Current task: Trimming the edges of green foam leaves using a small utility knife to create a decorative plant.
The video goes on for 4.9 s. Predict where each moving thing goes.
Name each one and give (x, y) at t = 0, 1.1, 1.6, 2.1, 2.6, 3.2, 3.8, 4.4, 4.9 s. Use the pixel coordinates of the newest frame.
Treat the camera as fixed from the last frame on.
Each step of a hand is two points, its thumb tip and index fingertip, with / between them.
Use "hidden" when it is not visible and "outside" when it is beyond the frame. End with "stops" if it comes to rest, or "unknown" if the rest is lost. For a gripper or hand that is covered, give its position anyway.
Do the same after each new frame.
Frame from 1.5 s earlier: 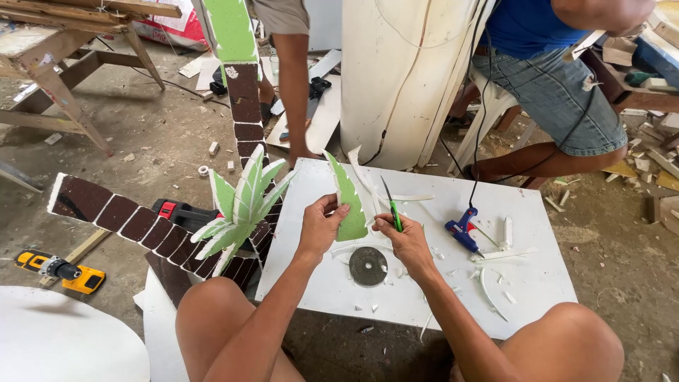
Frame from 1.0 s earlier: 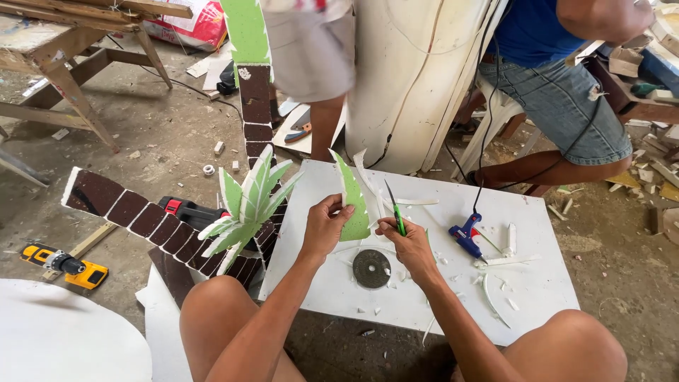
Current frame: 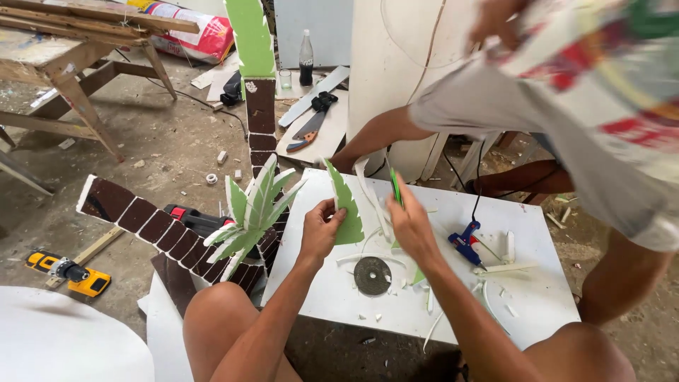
green foam leaf: (346, 209) (349, 203) (356, 209) (353, 223) (346, 223) (344, 219) stops
green utility knife: (396, 186) (382, 203) (386, 199) (373, 212) (354, 204) (351, 201) (352, 211) (353, 186) (346, 185)
left hand: (347, 209)/(344, 199) (352, 205)/(349, 196) (360, 211)/(358, 202) (346, 197)/(344, 190) (343, 196)/(338, 189) (341, 195)/(336, 189) (333, 192)/(330, 187) (339, 196)/(335, 188) (341, 196)/(336, 188)
right hand: (383, 197)/(388, 178) (380, 211)/(380, 200) (383, 204)/(384, 196) (365, 216)/(369, 212) (362, 224)/(359, 203) (367, 231)/(359, 204) (362, 233)/(360, 211) (360, 203)/(357, 183) (356, 207)/(350, 185)

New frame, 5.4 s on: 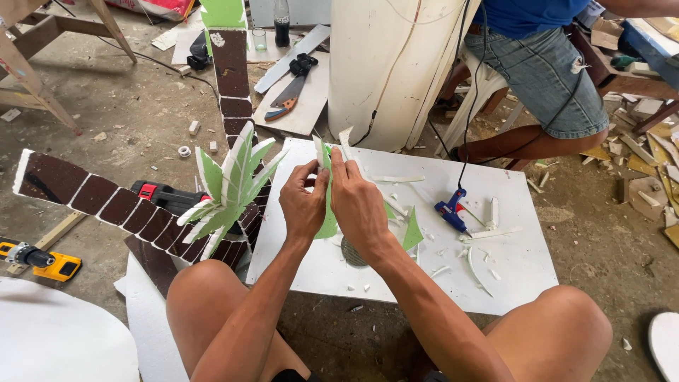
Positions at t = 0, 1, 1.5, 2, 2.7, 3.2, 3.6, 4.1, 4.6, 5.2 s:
green foam leaf: (327, 192) (327, 190) (327, 189) (325, 187) (324, 189) (321, 189) (321, 187) (318, 184) (329, 196) (343, 178)
green utility knife: (329, 153) (330, 156) (329, 154) (328, 154) (343, 172) (333, 184) (330, 179) (332, 187) (361, 199) (372, 177)
left hand: (326, 168)/(321, 159) (326, 167)/(319, 157) (324, 165)/(317, 156) (323, 167)/(317, 157) (315, 160)/(311, 154) (312, 159)/(307, 153) (314, 160)/(308, 153) (306, 159)/(302, 151) (319, 165)/(316, 158) (353, 181)/(348, 175)
right hand: (341, 180)/(334, 149) (344, 184)/(336, 155) (340, 176)/(335, 151) (338, 177)/(333, 153) (347, 190)/(345, 170) (340, 203)/(337, 185) (337, 197)/(335, 179) (337, 207)/(336, 190) (346, 200)/(361, 185) (363, 181)/(372, 168)

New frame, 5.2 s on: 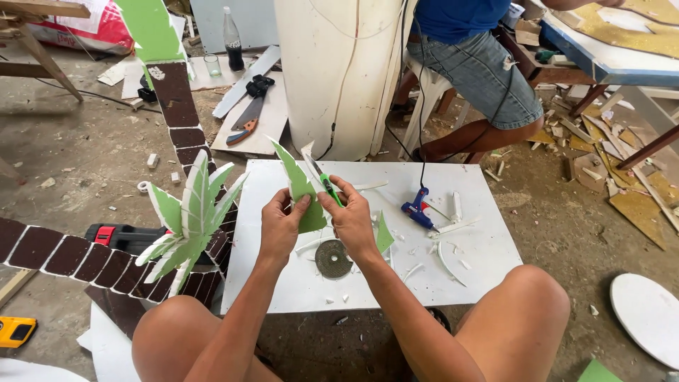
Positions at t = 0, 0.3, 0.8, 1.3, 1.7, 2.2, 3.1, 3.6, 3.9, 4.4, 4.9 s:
green foam leaf: (301, 191) (282, 185) (281, 177) (275, 174) (274, 173) (267, 174) (265, 171) (272, 178) (277, 175) (269, 170) (269, 167)
green utility knife: (329, 187) (334, 188) (306, 191) (294, 189) (293, 192) (305, 193) (296, 201) (327, 197) (323, 193) (303, 206) (301, 201)
left hand: (311, 193)/(307, 188) (288, 189)/(285, 183) (289, 190)/(286, 182) (282, 189)/(278, 182) (280, 188)/(275, 182) (269, 180)/(264, 175) (270, 182)/(261, 176) (275, 183)/(268, 175) (299, 197)/(280, 182) (285, 195)/(267, 178) (285, 194)/(266, 178)
right hand: (319, 192)/(329, 178) (337, 195)/(332, 189) (311, 207)/(307, 186) (305, 210)/(298, 186) (304, 211)/(298, 192) (309, 209)/(308, 192) (304, 220)/(300, 202) (319, 201)/(329, 184) (319, 198)/(325, 184) (309, 224)/(306, 206) (306, 216)/(306, 199)

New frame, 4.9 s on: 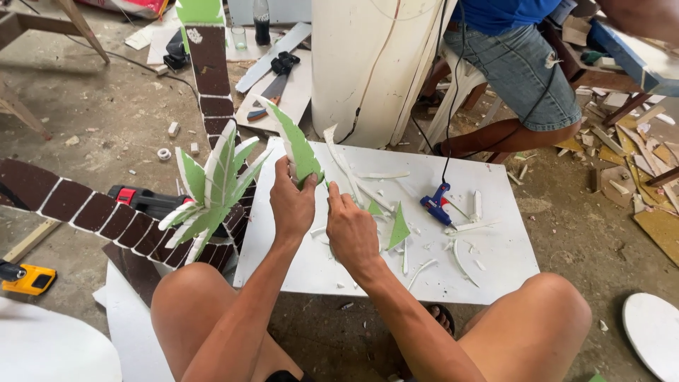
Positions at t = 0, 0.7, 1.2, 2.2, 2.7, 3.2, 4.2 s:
green foam leaf: (300, 147) (350, 185) (357, 200) (354, 195) (359, 193) (355, 189) (333, 178)
green utility knife: (328, 186) (380, 196) (386, 202) (377, 202) (380, 205) (379, 203) (399, 202)
left hand: (313, 177)/(296, 158) (361, 198)/(355, 196) (279, 158)/(284, 162) (358, 201)/(354, 205) (353, 200)/(352, 201) (361, 201)/(354, 192) (334, 192)/(328, 182)
right hand: (332, 202)/(333, 184) (363, 207)/(369, 202) (374, 213)/(377, 208) (371, 211)/(370, 214) (374, 212)/(372, 216) (371, 211)/(372, 213) (383, 205)/(388, 215)

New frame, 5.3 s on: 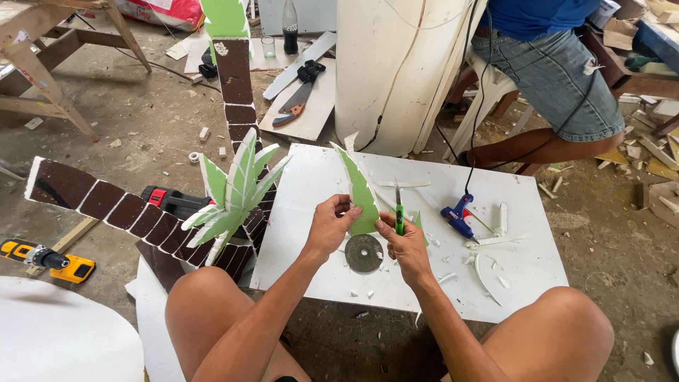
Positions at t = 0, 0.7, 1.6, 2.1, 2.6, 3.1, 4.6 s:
green foam leaf: (362, 195) (362, 196) (364, 197) (340, 194) (339, 195) (356, 204) (344, 202)
green utility knife: (399, 214) (399, 214) (401, 213) (401, 213) (400, 214) (391, 217) (384, 190)
left hand: (363, 209)/(359, 200) (364, 208)/(359, 202) (337, 186)/(333, 186) (342, 190)/(338, 179) (343, 191)/(338, 181) (358, 202)/(355, 198) (340, 185)/(340, 178)
right hand: (379, 222)/(380, 217) (378, 222)/(379, 217) (379, 222)/(381, 219) (385, 217)/(387, 227) (382, 217)/(388, 235) (368, 225)/(370, 222) (386, 204)/(384, 194)

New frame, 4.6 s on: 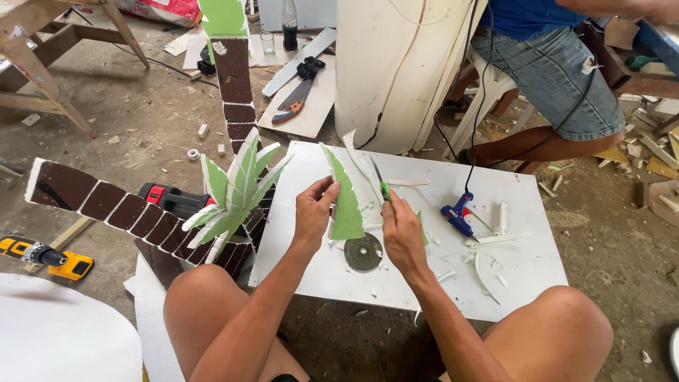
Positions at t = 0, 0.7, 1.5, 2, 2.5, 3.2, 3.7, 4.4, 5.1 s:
green foam leaf: (344, 201) (341, 198) (338, 195) (337, 193) (334, 192) (332, 188) (325, 185) (332, 190) (336, 191)
green utility knife: (384, 189) (346, 166) (343, 166) (343, 175) (343, 189) (342, 236) (346, 265) (387, 217) (344, 166)
left hand: (340, 183)/(340, 176) (341, 181)/(341, 171) (336, 177)/(337, 167) (334, 175)/(334, 166) (329, 174)/(329, 165) (321, 174)/(320, 165) (311, 168)/(312, 159) (327, 173)/(328, 164) (330, 174)/(329, 164)
right hand: (386, 203)/(384, 192) (349, 180)/(346, 162) (350, 182)/(345, 164) (350, 191)/(345, 173) (348, 205)/(344, 187) (346, 256)/(345, 238) (349, 287)/(354, 264) (371, 223)/(382, 217) (344, 178)/(345, 161)

